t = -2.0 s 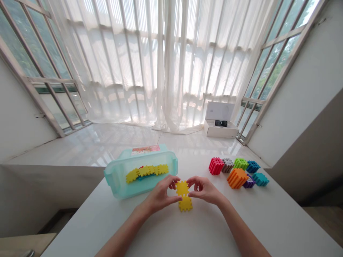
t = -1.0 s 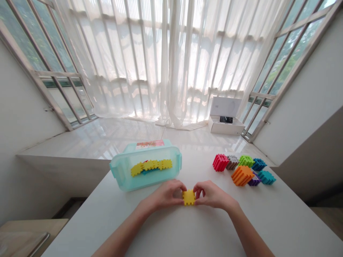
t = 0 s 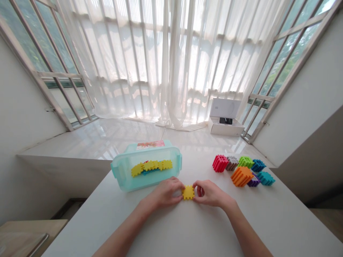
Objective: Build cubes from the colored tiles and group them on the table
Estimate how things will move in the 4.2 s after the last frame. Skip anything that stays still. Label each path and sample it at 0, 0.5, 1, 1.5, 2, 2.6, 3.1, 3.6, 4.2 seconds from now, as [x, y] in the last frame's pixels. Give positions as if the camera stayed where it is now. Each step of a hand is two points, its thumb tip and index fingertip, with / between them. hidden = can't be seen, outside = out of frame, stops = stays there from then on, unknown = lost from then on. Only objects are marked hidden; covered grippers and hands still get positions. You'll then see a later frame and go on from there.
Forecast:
yellow toothed tile: hidden hidden hidden [184, 183] [185, 182] [187, 188] [188, 191] stops
left hand: [182, 198]/[185, 194] [164, 170]/[167, 162] [163, 172]/[163, 166] [181, 191]/[180, 179] [182, 190]/[181, 177] [182, 192]/[184, 184] [184, 196]/[185, 188] [183, 196]/[185, 191] [182, 197]/[184, 191]
right hand: [196, 200]/[193, 192] [193, 183]/[194, 179] [193, 183]/[192, 180] [190, 189]/[188, 182] [192, 189]/[190, 179] [195, 194]/[191, 186] [194, 197]/[192, 191] stops

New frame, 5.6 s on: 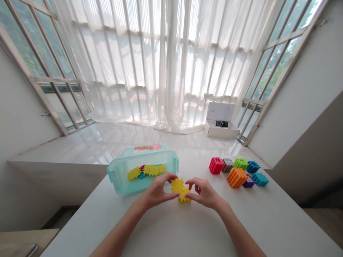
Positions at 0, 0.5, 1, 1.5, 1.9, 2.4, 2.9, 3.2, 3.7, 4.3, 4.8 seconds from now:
yellow toothed tile: [178, 186] [181, 188] [185, 190] [185, 193] [185, 194] [185, 193] [184, 193] [184, 193] [184, 193] hidden hidden
yellow toothed tile: hidden hidden hidden hidden hidden hidden hidden [153, 172] [171, 180] [182, 190] [185, 191]
left hand: [179, 194]/[177, 180] [182, 196]/[181, 182] [179, 195]/[181, 188] [180, 198]/[181, 193] [180, 200]/[181, 195] [180, 200]/[181, 195] [161, 175]/[162, 172] [155, 176]/[155, 172] [172, 186]/[168, 177] [183, 199]/[181, 186] [181, 199]/[183, 191]
right hand: [186, 197]/[186, 186] [188, 195]/[186, 186] [192, 195]/[190, 189] [193, 199]/[191, 193] [193, 200]/[191, 194] [193, 200]/[190, 195] [192, 189]/[191, 184] [191, 188]/[190, 185] [188, 193]/[187, 185] [187, 198]/[186, 189] [191, 197]/[190, 191]

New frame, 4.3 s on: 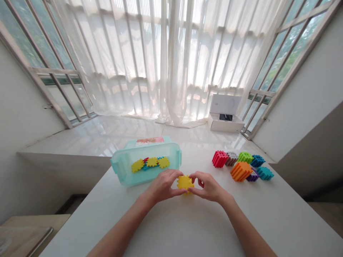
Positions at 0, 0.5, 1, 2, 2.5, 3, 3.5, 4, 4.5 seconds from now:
yellow toothed tile: hidden hidden hidden hidden hidden hidden [170, 168] [186, 181] [187, 182]
left hand: [186, 190]/[184, 178] [184, 190]/[186, 182] [184, 189]/[185, 186] [183, 190]/[184, 188] [181, 189]/[183, 182] [162, 168]/[162, 165] [165, 172]/[166, 165] [180, 187]/[182, 177] [182, 187]/[185, 179]
right hand: [190, 190]/[189, 181] [194, 188]/[193, 183] [196, 189]/[194, 183] [195, 191]/[193, 185] [195, 196]/[193, 183] [194, 182]/[194, 176] [194, 180]/[194, 175] [192, 187]/[190, 178] [196, 188]/[193, 180]

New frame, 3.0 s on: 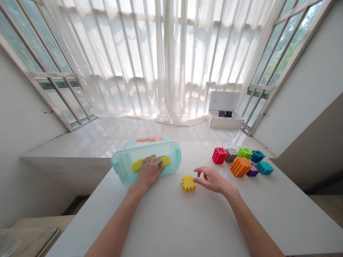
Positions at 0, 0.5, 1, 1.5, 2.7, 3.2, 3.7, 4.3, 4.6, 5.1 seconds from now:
yellow toothed tile: hidden [170, 166] [186, 179] [188, 179] [189, 182] [188, 182] [188, 181] [188, 181] [188, 181] hidden
yellow toothed tile: hidden hidden [152, 162] [152, 162] [152, 162] [152, 162] [154, 158] [156, 153] [176, 168] [185, 178]
left hand: [162, 167]/[162, 164] [165, 171]/[165, 164] [181, 185]/[181, 175] [182, 185]/[185, 177] [184, 187]/[186, 184] [182, 187]/[185, 179] [153, 167]/[155, 160] [157, 159]/[152, 155] [174, 177]/[171, 168] [184, 187]/[182, 177]
right hand: [194, 179]/[194, 174] [194, 178]/[194, 173] [192, 184]/[190, 176] [196, 185]/[193, 177] [196, 188]/[193, 181] [197, 189]/[193, 177] [200, 178]/[193, 171] [200, 173]/[195, 169] [193, 179]/[193, 173] [192, 184]/[190, 174]

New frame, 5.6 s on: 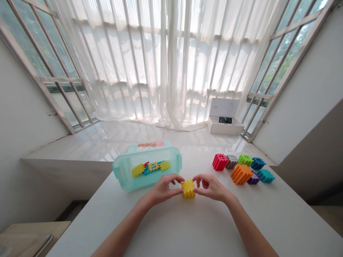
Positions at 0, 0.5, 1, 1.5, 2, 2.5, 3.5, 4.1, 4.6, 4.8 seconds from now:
yellow tile with picture sticker: [154, 166] [154, 166] [154, 166] [154, 166] [154, 167] [155, 167] [187, 180] [188, 185] stops
left hand: [184, 191]/[185, 183] [184, 192]/[185, 184] [184, 193]/[186, 186] [183, 194]/[185, 183] [155, 170]/[156, 169] [158, 168]/[155, 166] [185, 189]/[185, 177] [183, 190]/[185, 183] [183, 192]/[186, 186] [183, 192]/[186, 185]
right hand: [195, 191]/[193, 184] [197, 192]/[194, 185] [197, 193]/[194, 187] [197, 194]/[194, 184] [195, 185]/[194, 181] [196, 181]/[195, 179] [194, 186]/[192, 177] [195, 191]/[193, 183] [196, 193]/[193, 186] [197, 193]/[193, 186]

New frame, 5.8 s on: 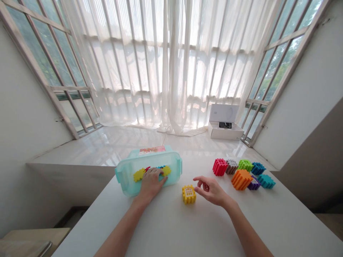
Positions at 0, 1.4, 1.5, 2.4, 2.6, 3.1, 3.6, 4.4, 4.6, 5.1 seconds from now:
yellow toothed tile: [166, 171] [186, 188] [187, 189] [188, 191] stops
yellow toothed tile: [139, 174] [139, 174] [139, 174] [139, 174] [139, 174] hidden hidden hidden [151, 174] [158, 172]
left hand: [165, 176]/[163, 175] [181, 194]/[182, 189] [181, 196]/[183, 190] [186, 199]/[186, 191] [186, 199]/[185, 189] [149, 170]/[148, 168] [146, 174]/[150, 169] [146, 178]/[154, 171] [150, 177]/[155, 171] [157, 176]/[158, 166]
right hand: [195, 189]/[193, 182] [193, 195]/[191, 183] [193, 194]/[191, 183] [197, 198]/[194, 190] [197, 198]/[193, 189] [198, 181]/[196, 180] [200, 179]/[198, 183] stops

